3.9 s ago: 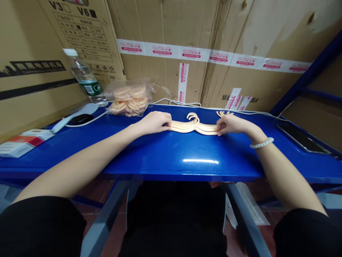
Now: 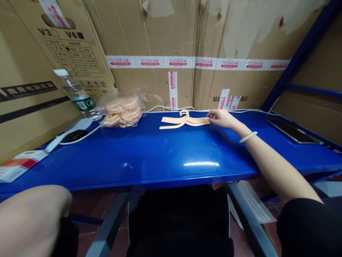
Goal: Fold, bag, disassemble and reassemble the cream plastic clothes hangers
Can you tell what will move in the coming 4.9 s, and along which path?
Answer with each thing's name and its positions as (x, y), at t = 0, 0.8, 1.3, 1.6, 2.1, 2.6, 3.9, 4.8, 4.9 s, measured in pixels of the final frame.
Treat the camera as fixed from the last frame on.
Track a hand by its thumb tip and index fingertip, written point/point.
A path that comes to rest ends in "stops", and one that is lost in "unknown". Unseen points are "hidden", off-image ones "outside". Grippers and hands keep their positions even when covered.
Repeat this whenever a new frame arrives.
cream hanger extension arm: hidden hidden (227, 116) (229, 113) (221, 113) (218, 118) (213, 119) (215, 118) (220, 115)
right hand: (210, 119)/(207, 118) (224, 117)/(230, 122) (224, 118)/(229, 119) (227, 114)/(229, 116) (212, 125)/(214, 121) (210, 127)/(213, 126) (207, 131)/(211, 128) (207, 128)/(211, 125) (209, 124)/(213, 121)

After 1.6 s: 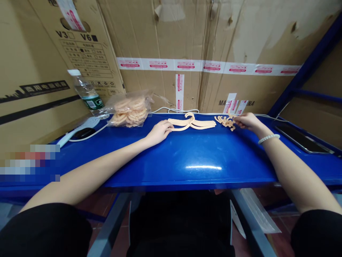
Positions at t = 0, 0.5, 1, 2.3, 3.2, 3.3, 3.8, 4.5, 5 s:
cream plastic hanger: (190, 125) (190, 128) (190, 130) (190, 130) (189, 127) (188, 127) (187, 134) (188, 136) (189, 131)
cream hanger extension arm: (235, 118) (227, 117) (223, 122) (218, 123) (221, 122) (226, 120) (221, 136) (229, 145) (228, 139)
left hand: (171, 129)/(173, 130) (167, 132)/(169, 132) (167, 133)/(168, 135) (167, 133)/(168, 135) (167, 133)/(168, 134) (167, 133)/(168, 134) (164, 134)/(165, 135) (166, 136)/(166, 136) (166, 133)/(166, 134)
right hand: (233, 119)/(235, 121) (217, 129)/(220, 125) (216, 131)/(219, 130) (212, 135)/(216, 132) (212, 132)/(216, 129) (214, 128)/(219, 125) (229, 134)/(229, 135) (228, 148)/(232, 144) (227, 140)/(232, 138)

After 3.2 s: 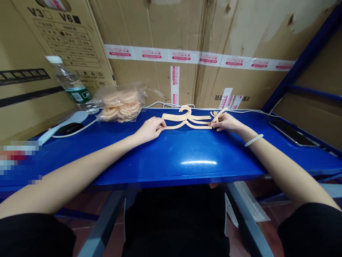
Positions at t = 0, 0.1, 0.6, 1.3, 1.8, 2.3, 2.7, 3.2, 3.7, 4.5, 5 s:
cream plastic hanger: (185, 122) (184, 122) (183, 129) (184, 130) (185, 126) stops
cream hanger extension arm: (217, 116) (222, 114) (217, 130) (225, 140) (224, 133) stops
left hand: (162, 128)/(164, 129) (162, 128)/(163, 128) (159, 128)/(160, 130) (162, 131)/(161, 131) (161, 128)/(162, 129) (160, 129)/(159, 129) (161, 126)/(158, 128) (159, 125)/(160, 126) stops
right hand: (208, 127)/(212, 124) (210, 123)/(215, 120) (225, 129)/(225, 130) (224, 142)/(228, 139) (223, 135)/(228, 133) (220, 135)/(226, 131) (220, 135)/(226, 132) (219, 135)/(226, 132) (219, 135)/(225, 132) (221, 131)/(227, 130) (222, 130)/(227, 130)

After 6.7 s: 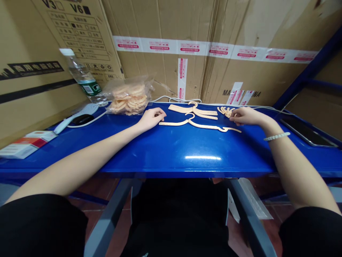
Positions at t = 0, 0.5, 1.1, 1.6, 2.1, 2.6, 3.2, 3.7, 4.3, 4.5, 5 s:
cream plastic hanger: (193, 111) (193, 111) (195, 109) (199, 97) (186, 103) (185, 107) (186, 106) (186, 105) (186, 106) (187, 106) (188, 109)
cream hanger extension arm: hidden hidden hidden hidden hidden hidden (229, 111) (232, 98) (233, 95) (232, 106) (226, 109)
left hand: (165, 115)/(165, 117) (165, 115)/(166, 116) (166, 115)/(167, 116) (165, 109)/(167, 108) (174, 116)/(175, 116) stops
right hand: (228, 120)/(232, 122) (216, 117)/(213, 115) (215, 121)/(218, 121) (217, 111)/(229, 110) (213, 119)/(220, 115) (232, 115)/(233, 113) (227, 115)/(224, 115) (236, 94)/(236, 95) (217, 110)/(221, 105) (215, 112)/(219, 111) (213, 116)/(217, 116)

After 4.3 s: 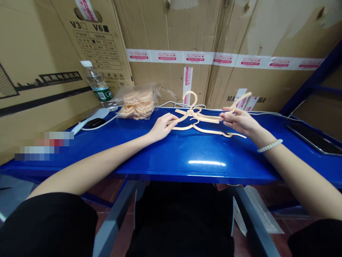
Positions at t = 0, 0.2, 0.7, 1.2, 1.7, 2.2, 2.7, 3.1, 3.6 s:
cream hanger extension arm: (237, 102) (235, 112) (230, 115) (228, 115) (230, 114) (228, 115) (228, 114) (230, 110) (240, 106)
right hand: (221, 116)/(224, 111) (218, 118)/(223, 117) (217, 122)/(221, 121) (215, 123)/(220, 121) (219, 121)/(224, 118) (220, 122)/(221, 120) (218, 123)/(223, 120) (214, 120)/(222, 118) (237, 103)/(239, 104)

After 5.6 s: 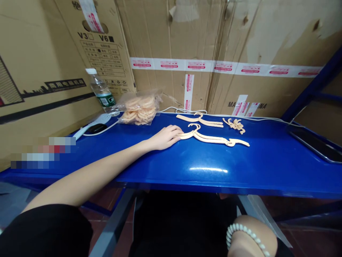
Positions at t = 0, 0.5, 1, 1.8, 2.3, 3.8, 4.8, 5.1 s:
cream plastic hanger: (199, 120) (199, 120) (199, 120) (199, 120) (199, 120) (201, 121) (193, 116) (192, 117)
left hand: (181, 137)/(185, 135) (181, 137)/(184, 136) (182, 137)/(185, 135) (180, 137)/(182, 135) (175, 127)/(177, 127) (174, 128)/(176, 127) (177, 129)/(180, 127) (178, 129)/(179, 128)

